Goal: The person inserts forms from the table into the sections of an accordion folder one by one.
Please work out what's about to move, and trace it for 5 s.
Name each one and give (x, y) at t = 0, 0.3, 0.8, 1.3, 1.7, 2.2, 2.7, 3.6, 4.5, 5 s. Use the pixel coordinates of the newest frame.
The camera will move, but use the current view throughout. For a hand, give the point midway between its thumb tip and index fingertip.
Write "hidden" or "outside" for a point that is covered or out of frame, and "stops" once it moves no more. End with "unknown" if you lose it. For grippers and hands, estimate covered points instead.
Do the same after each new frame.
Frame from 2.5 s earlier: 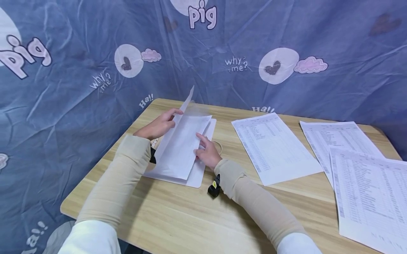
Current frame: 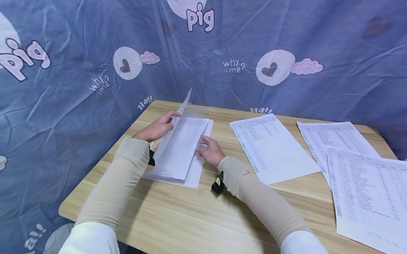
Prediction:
right hand: (202, 143) (201, 143) (198, 143) (201, 141) (220, 138) (257, 135) (285, 138) (305, 147) (302, 146) (300, 147)

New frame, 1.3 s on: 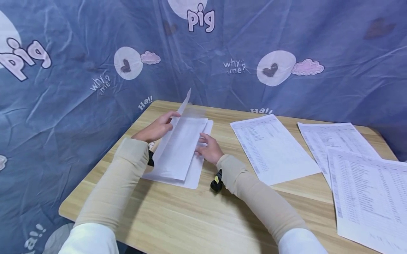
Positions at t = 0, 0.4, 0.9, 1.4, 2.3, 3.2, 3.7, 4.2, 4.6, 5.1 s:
printed paper form: (273, 147) (273, 147) (273, 147) (273, 147) (272, 148) (268, 148) (268, 145) (268, 142) (263, 141) (259, 140)
right hand: (202, 141) (220, 139) (258, 136) (285, 139) (306, 148) (303, 147) (301, 147) (298, 146) (293, 144) (291, 140)

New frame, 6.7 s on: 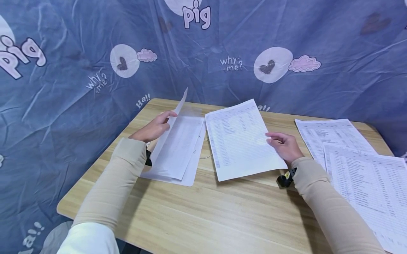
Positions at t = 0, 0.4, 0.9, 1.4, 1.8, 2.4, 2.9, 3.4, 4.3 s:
printed paper form: (242, 140) (238, 141) (232, 142) (227, 142) (225, 142) (220, 142) (215, 141) (210, 141) (202, 143)
right hand: (273, 137) (267, 137) (261, 137) (255, 136) (253, 136) (247, 137) (243, 137) (239, 137) (233, 138)

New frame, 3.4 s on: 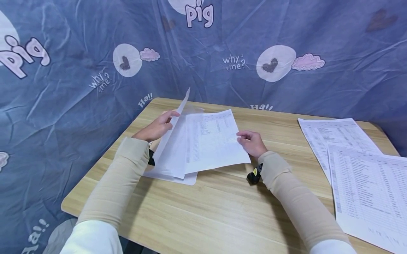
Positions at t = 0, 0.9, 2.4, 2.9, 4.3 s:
printed paper form: (212, 140) (204, 142) (196, 143) (194, 143) (185, 143)
right hand: (242, 137) (236, 138) (227, 141) (223, 143) (210, 147)

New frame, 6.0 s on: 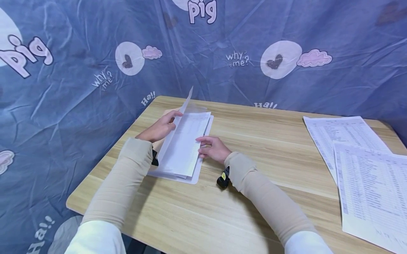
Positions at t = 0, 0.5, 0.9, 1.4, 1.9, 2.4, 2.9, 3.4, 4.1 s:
right hand: (200, 147) (198, 146) (195, 146) (192, 146) (195, 146) (208, 147) (232, 149) (258, 153) (330, 165)

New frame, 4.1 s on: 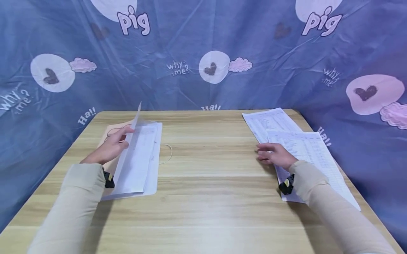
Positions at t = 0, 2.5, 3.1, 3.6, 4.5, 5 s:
printed paper form: (305, 164) (286, 169) (271, 167) (264, 165) (245, 156) (235, 155)
right hand: (263, 151) (316, 164) (300, 163) (290, 162) (272, 154) (261, 152)

